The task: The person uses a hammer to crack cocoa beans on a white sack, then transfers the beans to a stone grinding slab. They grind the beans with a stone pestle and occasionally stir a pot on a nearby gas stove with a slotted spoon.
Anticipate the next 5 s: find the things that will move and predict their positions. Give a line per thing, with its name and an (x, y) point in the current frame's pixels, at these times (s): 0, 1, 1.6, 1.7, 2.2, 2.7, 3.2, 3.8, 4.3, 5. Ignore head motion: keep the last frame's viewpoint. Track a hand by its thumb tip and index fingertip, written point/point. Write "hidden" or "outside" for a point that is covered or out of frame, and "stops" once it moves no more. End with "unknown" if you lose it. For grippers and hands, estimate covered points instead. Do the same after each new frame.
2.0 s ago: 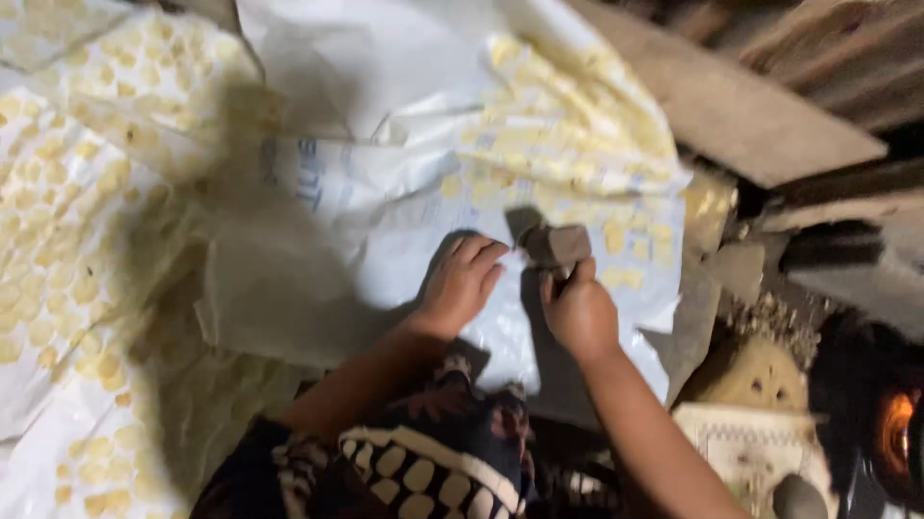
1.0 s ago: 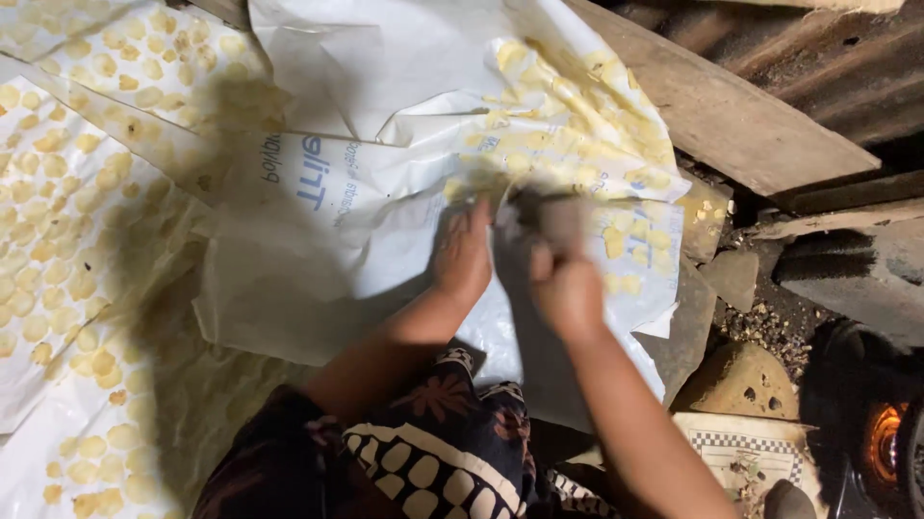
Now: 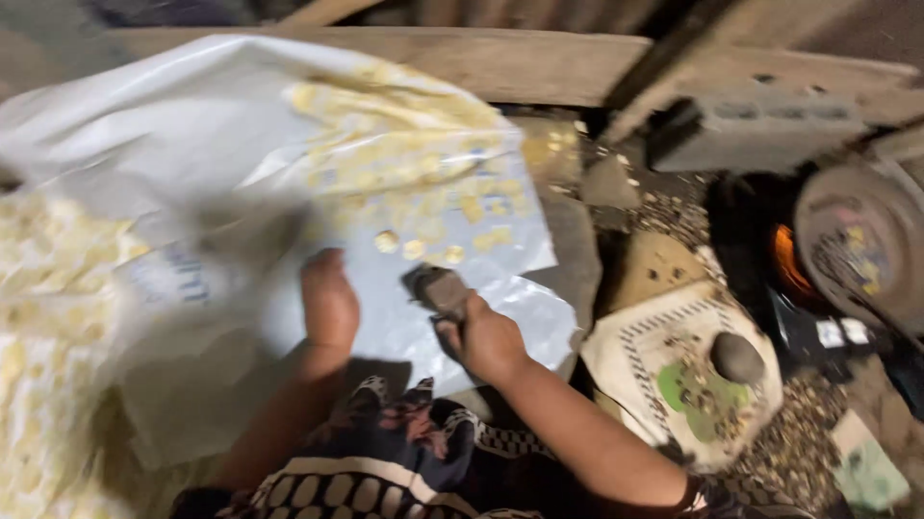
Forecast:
slotted spoon with a wooden handle: (863, 271) (863, 271) (882, 291) (884, 292) (877, 295) (831, 343) outside outside outside outside
left hand: (339, 266)/(344, 256) (712, 364)/(720, 356) (711, 377)/(709, 342) (713, 378)/(714, 344) (706, 378)/(709, 343) (700, 396)/(698, 319) (708, 391)/(725, 343) (700, 390)/(715, 342) (705, 392)/(719, 347) (697, 391)/(714, 346)
right hand: (442, 328)/(470, 306) (849, 389)/(835, 415) outside outside outside outside outside outside outside outside

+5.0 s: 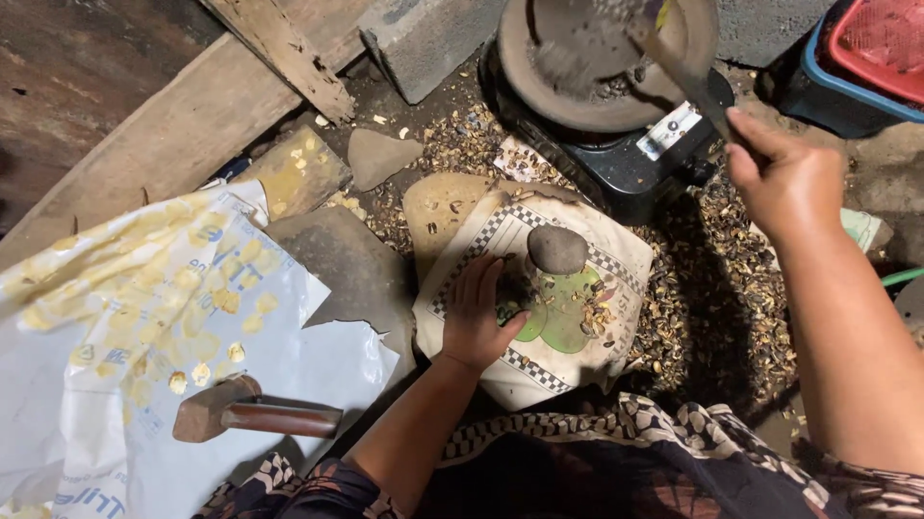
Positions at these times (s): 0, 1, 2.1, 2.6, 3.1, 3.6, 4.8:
round grey stone pestle: (557, 249) (557, 249) (591, 269) (547, 274) (520, 272) (531, 252) (531, 259)
left hand: (526, 310)/(500, 265) (523, 307)/(509, 268) (530, 291)/(525, 274) (505, 289)/(497, 276) (503, 292)/(497, 274) (505, 291)/(499, 274) (495, 283)/(492, 268)
right hand: (730, 151)/(735, 113) (705, 164)/(709, 174) (566, 285)/(584, 253) (543, 291)/(545, 254) (519, 295)/(510, 265) (528, 270)/(528, 242) (531, 282)/(531, 248)

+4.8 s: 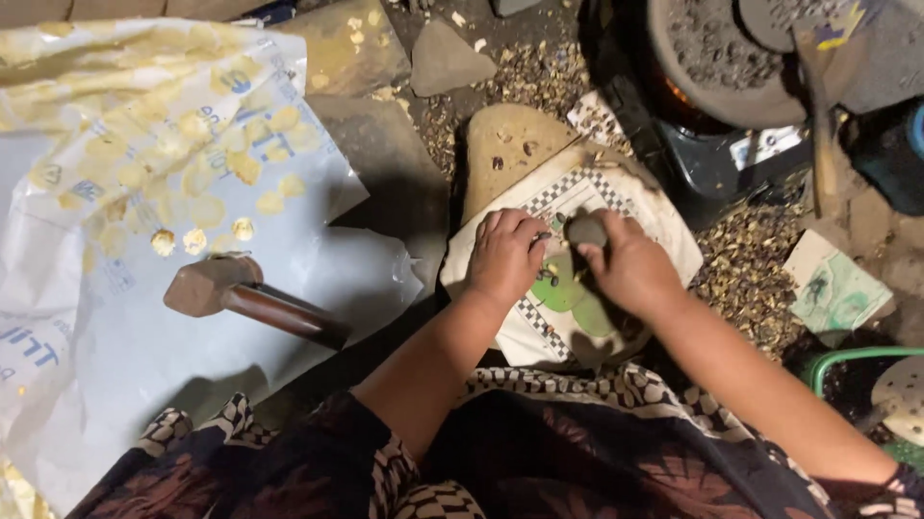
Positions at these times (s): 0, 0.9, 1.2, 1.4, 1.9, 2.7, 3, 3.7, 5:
round grey stone pestle: (586, 232) (575, 213) (562, 230) (576, 220) (557, 223) (558, 212) (554, 229) (549, 215) (595, 218)
left hand: (542, 245)/(546, 229) (545, 244)/(544, 231) (539, 244)/(537, 216) (534, 241)/(536, 221) (528, 241)/(529, 215) (525, 244)/(523, 215) (528, 233)/(530, 217) (518, 240)/(515, 216) (527, 235)/(542, 205)
right hand: (585, 256)/(594, 222) (581, 242)/(581, 214) (566, 261)/(560, 226) (575, 240)/(582, 207) (559, 250)/(558, 210) (558, 233)/(567, 193) (553, 260)/(554, 227) (549, 239)/(551, 201) (593, 240)/(607, 213)

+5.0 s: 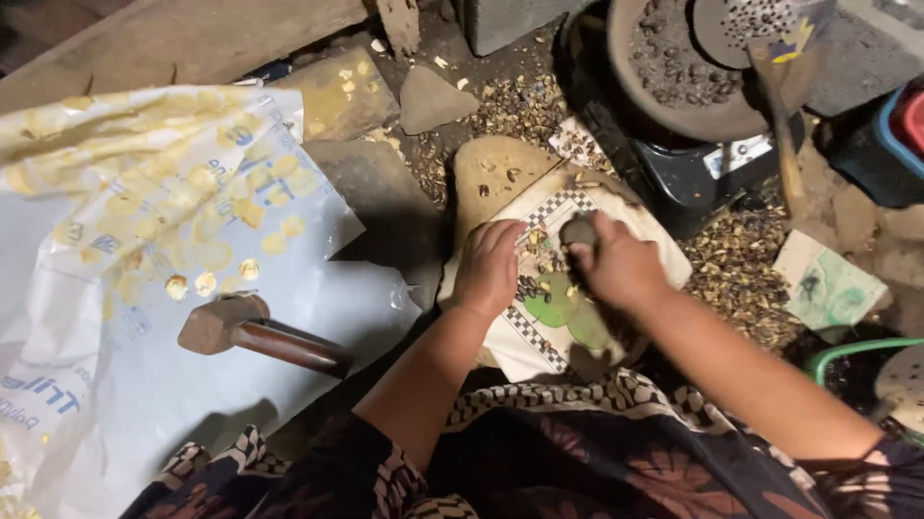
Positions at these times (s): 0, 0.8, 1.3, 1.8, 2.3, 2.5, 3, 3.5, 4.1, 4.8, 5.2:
round grey stone pestle: (579, 234) (653, 269) stops
left hand: (514, 254)/(526, 225) (543, 276)/(537, 265) (532, 247)/(530, 256) (542, 246)/(538, 251) (523, 249)/(526, 257) (531, 257)/(536, 265) (514, 238)/(519, 242) (542, 255)/(542, 256) (516, 215)/(519, 237) (536, 233)/(531, 240) (561, 247)/(574, 257)
right hand: (578, 255)/(590, 229) (578, 281)/(580, 266) (598, 281)/(596, 270) (583, 295)/(577, 292) (577, 289)/(572, 283) (567, 305)/(568, 295) (578, 267)/(580, 257) (574, 262)/(565, 257) (543, 296)/(537, 285) (592, 286)/(584, 271) (606, 274)/(604, 263)

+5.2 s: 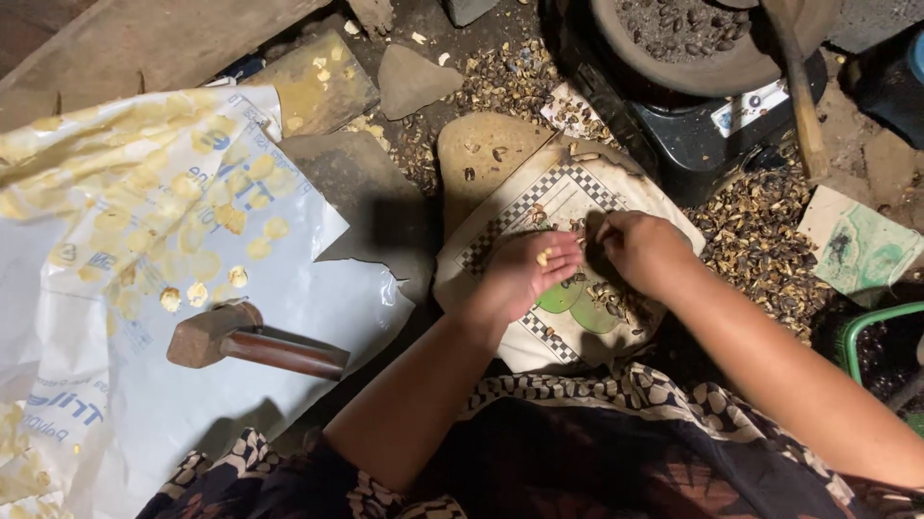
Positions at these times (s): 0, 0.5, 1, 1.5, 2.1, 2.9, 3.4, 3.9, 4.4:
hammer with a block head and brown handle: (241, 345) (241, 345) (241, 345) (241, 345) (266, 337) (227, 326) (181, 307) (223, 328) (193, 322)
left hand: (558, 231)/(574, 239) (536, 226)/(558, 239) (521, 214)/(551, 205) (245, 167)/(266, 128) (224, 315)/(218, 307) (205, 351)/(197, 348) (227, 347)/(218, 347) (195, 357)/(188, 361) (185, 365)/(177, 362)
right hand: (609, 257)/(606, 244) (605, 328)/(608, 315) (576, 260)/(573, 239) (502, 255)/(487, 236) (283, 362)/(308, 329) (240, 347)/(280, 324) (197, 338)/(243, 319) (242, 351)/(271, 322) (209, 341)/(241, 314)

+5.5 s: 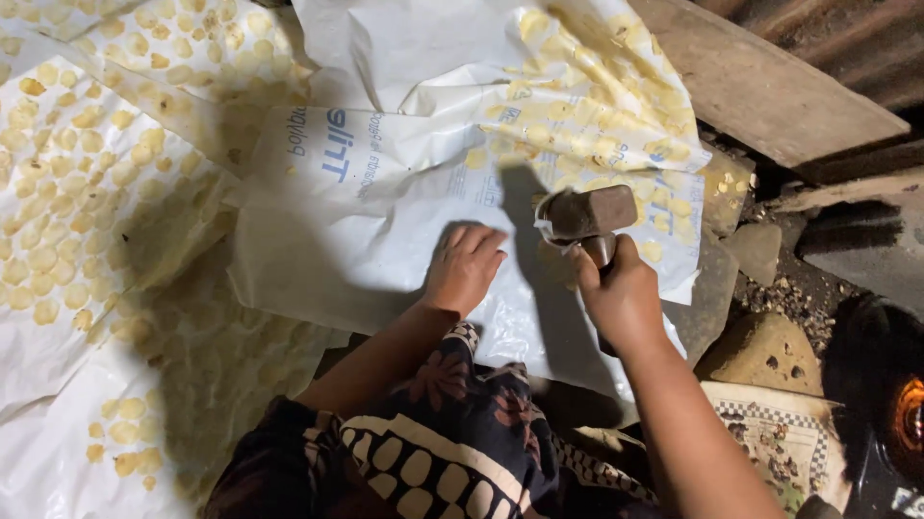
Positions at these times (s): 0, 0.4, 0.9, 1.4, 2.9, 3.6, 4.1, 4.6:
hammer with a block head and brown handle: (592, 226) (591, 243) (550, 291) (550, 279) (534, 253) (521, 273) (502, 265) (552, 299)
left hand: (504, 255)/(505, 235) (515, 274)/(518, 275) (501, 250)/(493, 248) (483, 252)/(483, 244) (483, 267)/(479, 265) (469, 227)/(459, 227) (442, 248)/(445, 242) (465, 231)/(468, 221)
right hand: (576, 255)/(604, 259) (573, 269)/(597, 271) (536, 321)/(567, 315) (539, 300)/(569, 299) (528, 278)/(554, 274) (523, 299)/(546, 295) (509, 295)/(531, 284) (543, 326)/(571, 323)

